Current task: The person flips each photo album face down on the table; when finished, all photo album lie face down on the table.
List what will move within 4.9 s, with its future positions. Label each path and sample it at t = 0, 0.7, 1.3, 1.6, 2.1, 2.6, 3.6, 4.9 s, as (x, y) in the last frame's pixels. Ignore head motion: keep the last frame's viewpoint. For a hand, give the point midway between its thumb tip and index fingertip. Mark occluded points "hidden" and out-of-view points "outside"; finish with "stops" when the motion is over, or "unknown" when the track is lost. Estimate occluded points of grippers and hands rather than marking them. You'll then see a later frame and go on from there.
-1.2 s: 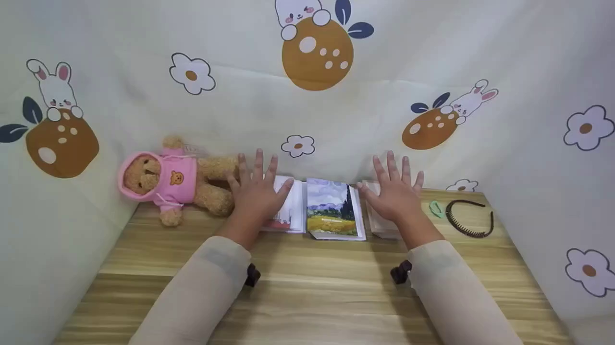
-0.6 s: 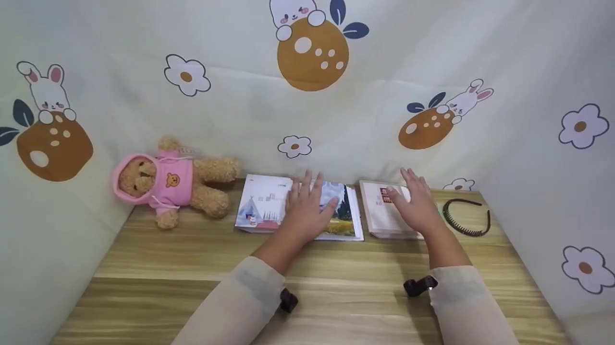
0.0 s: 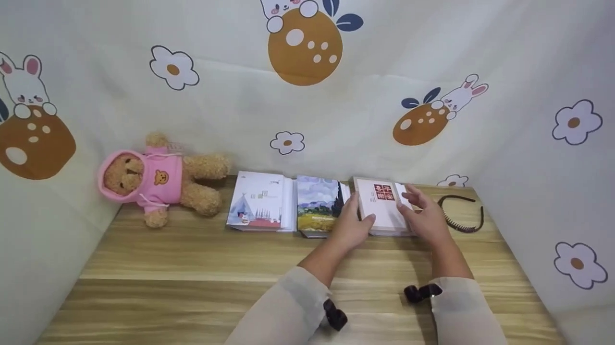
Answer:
pale pink photo album with red characters: (382, 206) (383, 204) (381, 196) (377, 192) (382, 194) (389, 191) (387, 203) (389, 204)
left hand: (361, 205) (363, 213) (371, 202) (372, 202) (372, 198) (387, 197) (367, 207) (299, 210)
right hand: (399, 197) (391, 210) (377, 194) (377, 190) (386, 190) (405, 186) (398, 193) (339, 206)

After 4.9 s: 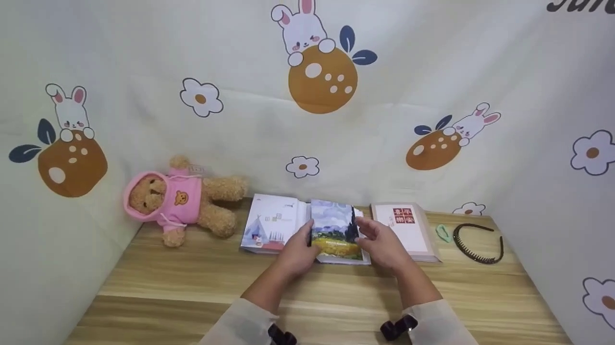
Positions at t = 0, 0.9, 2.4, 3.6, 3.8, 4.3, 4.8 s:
white photo album with tent illustration: (274, 223) (274, 223) (274, 223) (276, 224) (275, 223) (278, 214) (291, 212)
left hand: (312, 233) (328, 217) (328, 232) (252, 216) (249, 223) (256, 213) (280, 208)
right hand: (352, 231) (340, 220) (357, 227) (288, 228) (286, 231) (284, 230) (297, 208)

